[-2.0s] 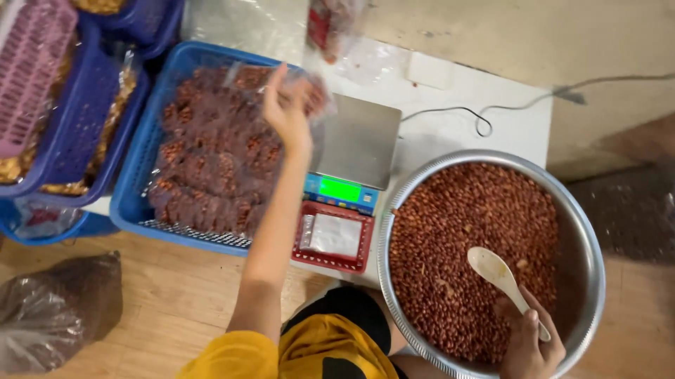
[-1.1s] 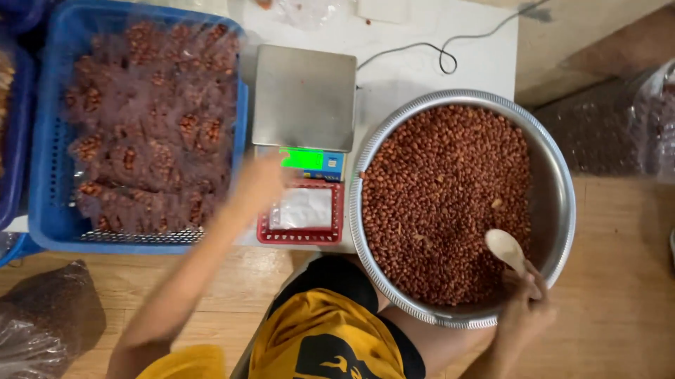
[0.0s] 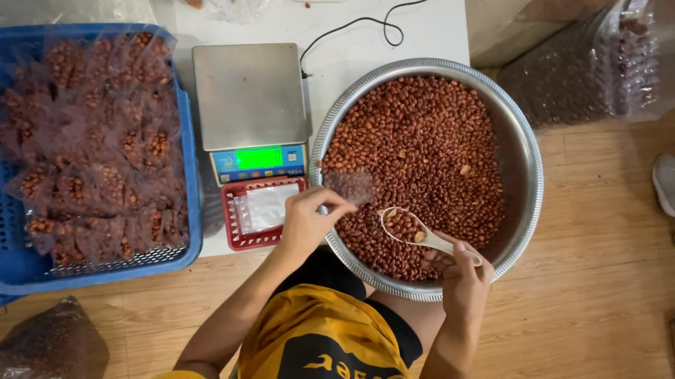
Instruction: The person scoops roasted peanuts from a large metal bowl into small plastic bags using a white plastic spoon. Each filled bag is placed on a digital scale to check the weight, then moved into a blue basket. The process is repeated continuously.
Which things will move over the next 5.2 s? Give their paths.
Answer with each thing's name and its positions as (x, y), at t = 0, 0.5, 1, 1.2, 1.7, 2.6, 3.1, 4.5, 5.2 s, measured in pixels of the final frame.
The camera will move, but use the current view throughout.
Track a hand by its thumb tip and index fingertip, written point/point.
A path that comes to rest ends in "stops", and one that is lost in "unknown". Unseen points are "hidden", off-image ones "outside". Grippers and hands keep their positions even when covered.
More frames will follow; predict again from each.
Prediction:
white plastic spoon: (422, 236) (399, 230) (459, 222) (431, 220) (416, 228) (426, 226) (414, 235) (414, 240) (451, 230)
small clear peanut bag: (346, 191) (380, 217) (258, 95) (266, 92) (266, 92) (266, 92) (266, 92) (244, 104) (357, 208)
small clear peanut bag: hidden hidden hidden hidden (266, 205) (318, 188) (271, 122) (277, 113) (277, 113)
left hand: (353, 206)/(343, 206) (381, 244)/(385, 193) (273, 115)/(273, 111) (284, 163)/(284, 148) (277, 222)/(280, 219) (330, 206)/(329, 164) (266, 106)/(267, 95) (253, 95)/(256, 96) (363, 221)/(368, 190)
right hand: (456, 245)/(436, 234) (428, 256)/(419, 239) (476, 243)/(476, 227) (451, 237)/(440, 230) (436, 231)/(425, 226) (441, 261)/(440, 236) (434, 237)/(421, 233) (437, 243)/(422, 237) (494, 255)/(471, 234)

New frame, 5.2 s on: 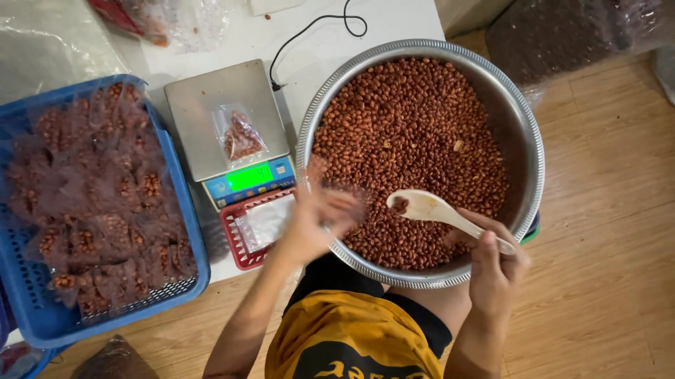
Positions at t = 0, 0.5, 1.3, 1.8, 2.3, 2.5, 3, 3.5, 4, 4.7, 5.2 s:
white plastic spoon: (441, 213) (458, 210) (441, 201) (443, 212) (493, 172) (414, 197) (446, 174) (471, 134) (470, 207) (453, 217) (448, 216)
small clear peanut bag: (344, 207) (361, 215) outside (29, 126) hidden hidden hidden hidden hidden hidden hidden
small clear peanut bag: (241, 135) (241, 135) outside (33, 124) hidden hidden hidden hidden hidden hidden hidden
small clear peanut bag: hidden hidden hidden hidden hidden hidden hidden (268, 217) (275, 206) (352, 180) (372, 199)
left hand: (354, 219)/(350, 188) (367, 221)/(356, 166) outside (35, 109)/(32, 104) unknown
right hand: (487, 231)/(463, 212) (508, 222)/(482, 210) (456, 216)/(454, 198) (462, 231)/(457, 212) (498, 195)/(493, 182) (440, 216)/(423, 209) (461, 191)/(447, 189) (481, 150)/(468, 147) (486, 211)/(475, 206) (485, 216)/(470, 210) (472, 252)/(469, 231)

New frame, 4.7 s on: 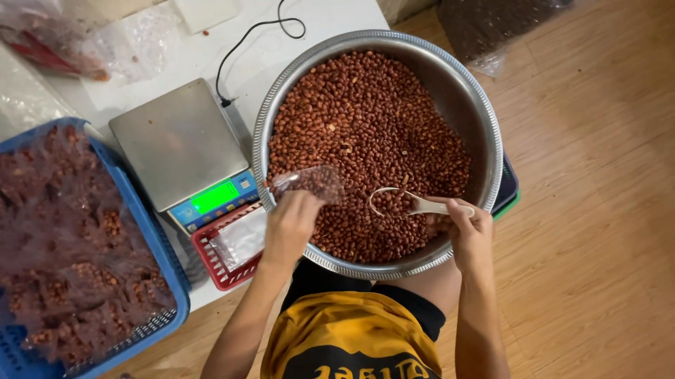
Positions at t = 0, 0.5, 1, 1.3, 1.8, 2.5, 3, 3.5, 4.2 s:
white plastic spoon: (415, 204) (405, 206) (437, 211) (383, 214) (393, 218) (397, 204) (408, 201) (420, 187) (400, 214)
small clear peanut bag: (311, 185) (327, 202) (181, 145) (182, 146) (182, 146) (182, 146) (153, 145) outside hidden
small clear peanut bag: hidden hidden hidden (247, 229) (248, 225) (266, 202) (202, 166) stops
left hand: (326, 203)/(317, 206) (344, 222)/(327, 167) (215, 164)/(197, 152) (263, 253)/(258, 242) (258, 231)/(249, 234) (269, 203)/(269, 181) (172, 144)/(142, 133) outside (275, 248)/(267, 233)
right hand: (445, 199)/(430, 194) (434, 237)/(425, 218) (458, 213)/(454, 206) (409, 211)/(393, 210) (425, 212)/(409, 212) (422, 240)/(417, 220) (435, 222)/(433, 205) (450, 208)/(444, 191) (413, 209)/(402, 206)

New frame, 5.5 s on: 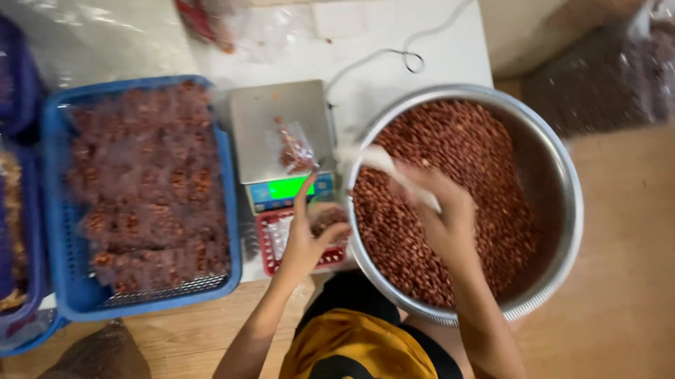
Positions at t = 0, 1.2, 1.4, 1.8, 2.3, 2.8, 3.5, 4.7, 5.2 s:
white plastic spoon: (386, 168) (473, 212) (466, 229) (504, 235) (527, 254) (521, 252) (459, 246) (521, 241) (517, 240)
small clear peanut bag: (294, 147) (294, 147) (294, 147) (294, 147) (294, 147) (294, 147) (294, 147) (294, 147) (139, 85)
small clear peanut bag: (328, 223) (247, 118) (247, 127) (405, 240) (440, 248) (389, 222) (251, 119) (337, 191) (131, 92)
left hand: (345, 226)/(312, 177) (272, 115)/(238, 119) (278, 119)/(189, 119) (423, 260)/(415, 195) (429, 271)/(452, 204) (389, 213)/(382, 190) (269, 132)/(254, 131) (331, 171)/(336, 174) (137, 78)/(137, 82)
right hand: (405, 191)/(396, 176) (489, 217)/(482, 209) (491, 234)/(478, 229) (527, 241)/(510, 235) (565, 273)/(542, 255) (570, 274)/(548, 259) (489, 253)/(477, 249) (556, 277)/(548, 254) unknown

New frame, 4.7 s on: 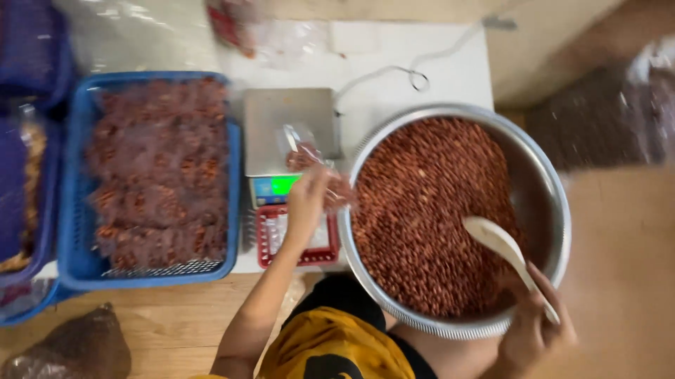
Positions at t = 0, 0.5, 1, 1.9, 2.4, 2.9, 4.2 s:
white plastic spoon: (506, 251) (506, 254) (506, 257) (437, 267) (441, 265) (466, 242) (431, 266)
small clear peanut bag: (301, 149) (166, 73) hidden hidden hidden hidden hidden
small clear peanut bag: (335, 192) (157, 80) hidden hidden hidden hidden hidden
small clear peanut bag: hidden hidden hidden (301, 226) (415, 255) (303, 140) (305, 137)
left hand: (331, 172)/(336, 175) (164, 67)/(163, 72) (162, 71)/(108, 52) (304, 238)/(304, 232) (414, 281)/(421, 225) (307, 137)/(309, 137) (357, 235)/(348, 239)

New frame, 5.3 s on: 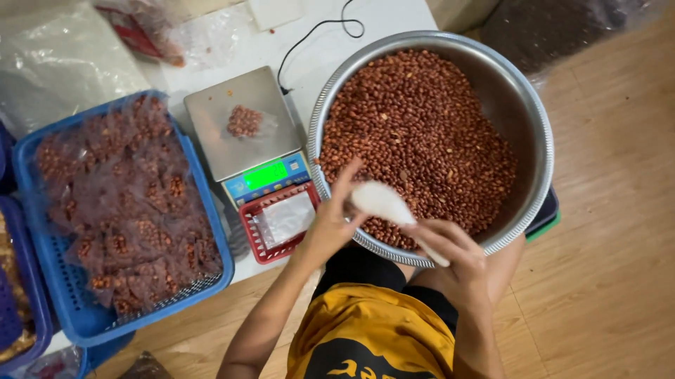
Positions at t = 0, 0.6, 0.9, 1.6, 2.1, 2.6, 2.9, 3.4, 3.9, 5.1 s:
white plastic spoon: (395, 214) (436, 194) (447, 195) (459, 202) (456, 203) (435, 206) (427, 209) (436, 209) (427, 212) (468, 215)
small clear peanut bag: (249, 122) (226, 108) (208, 115) (390, 234) (315, 171) (170, 117) (152, 159) hidden hidden hidden
small clear peanut bag: (353, 206) (259, 134) (253, 133) (253, 133) (253, 133) (185, 115) (160, 158) hidden hidden hidden
small clear peanut bag: hidden hidden hidden hidden hidden hidden hidden (289, 214) (290, 209) (237, 141)
left hand: (371, 212)/(357, 158) (253, 114)/(253, 105) (244, 104)/(208, 105) (408, 227)/(408, 198) (320, 151)/(331, 159) (161, 104)/(138, 102) (178, 131)/(148, 131) (291, 229)/(296, 207) (297, 214)/(293, 214) (260, 156)/(246, 141)
right hand: (413, 252)/(408, 228) (464, 210)/(458, 197) (477, 212)/(468, 197) (491, 220)/(480, 203) (484, 217)/(475, 205) (463, 213)/(455, 205) (456, 219)/(450, 205) (464, 219)/(440, 224) (459, 215)/(444, 211) (490, 218)/(482, 214)

